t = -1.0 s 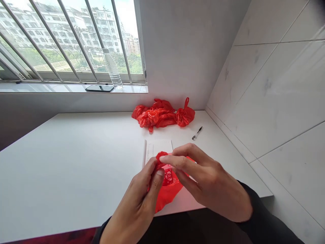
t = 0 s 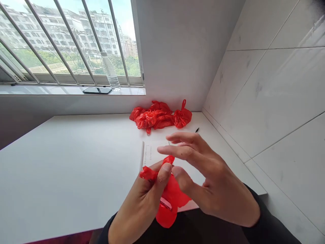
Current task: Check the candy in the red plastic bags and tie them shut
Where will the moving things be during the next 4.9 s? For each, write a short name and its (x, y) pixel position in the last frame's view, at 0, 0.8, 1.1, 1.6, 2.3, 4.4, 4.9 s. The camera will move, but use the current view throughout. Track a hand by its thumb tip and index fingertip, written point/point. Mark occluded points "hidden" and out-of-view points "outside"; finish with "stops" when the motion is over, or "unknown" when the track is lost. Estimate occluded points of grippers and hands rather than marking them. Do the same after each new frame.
red plastic bag of candy: (169, 193) (163, 194) (161, 192) (161, 187) (161, 194) outside hidden
left hand: (174, 167)/(173, 189) (148, 174)/(159, 169) (147, 170)/(146, 172) (148, 175)/(151, 172) (150, 193)/(150, 186) outside outside
right hand: (174, 174)/(156, 158) (164, 166)/(155, 157) (162, 165)/(164, 169) (161, 163)/(164, 165) (179, 169)/(179, 169) unknown

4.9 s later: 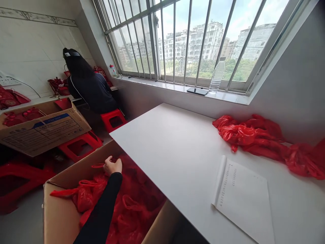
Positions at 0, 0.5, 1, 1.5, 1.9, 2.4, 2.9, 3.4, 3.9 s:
red plastic bag of candy: (237, 136) (237, 136) (237, 136) (259, 142) (275, 180) (266, 197) (270, 212) (273, 214) (279, 214)
left hand: (116, 150)/(112, 151) (177, 133)/(174, 130) (235, 135)/(231, 129) (274, 173)/(283, 159) outside (250, 189)/(245, 161) (272, 214)/(284, 206) (263, 216)/(271, 209) (243, 190)/(241, 182)

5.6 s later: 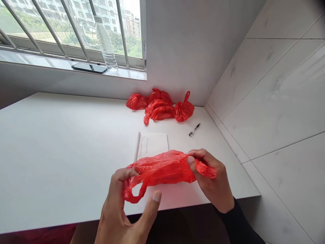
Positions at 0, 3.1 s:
red plastic bag of candy: (164, 169) (153, 186)
left hand: (150, 189)/(137, 174) (129, 192)/(139, 189)
right hand: (190, 161)/(187, 161) (168, 187)/(155, 178)

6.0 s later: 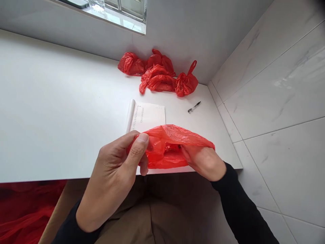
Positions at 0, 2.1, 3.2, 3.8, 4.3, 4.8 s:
red plastic bag of candy: (170, 146) hidden (194, 129) (189, 127) (170, 137) (158, 142)

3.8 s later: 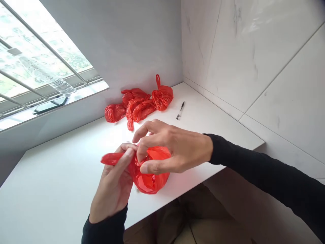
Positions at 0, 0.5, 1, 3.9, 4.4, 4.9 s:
red plastic bag of candy: (151, 171) (150, 179) (152, 179) hidden outside hidden
left hand: (133, 149)/(136, 152) (138, 166)/(140, 158) (130, 189)/(134, 177) unknown
right hand: (141, 168)/(140, 161) (141, 157)/(135, 163) (160, 149)/(166, 149) unknown

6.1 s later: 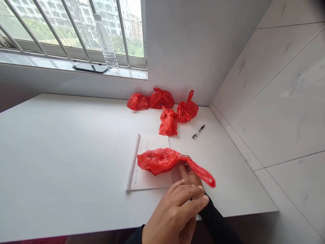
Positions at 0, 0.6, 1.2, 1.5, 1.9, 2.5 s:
red plastic bag of candy: (160, 161) (160, 169) (166, 181) (159, 180) (160, 180) (158, 190)
left hand: (191, 208)/(211, 198) (154, 176)/(157, 175) (155, 177)/(159, 170) (141, 173)/(141, 159) (131, 172)/(138, 162) (147, 193)/(141, 174)

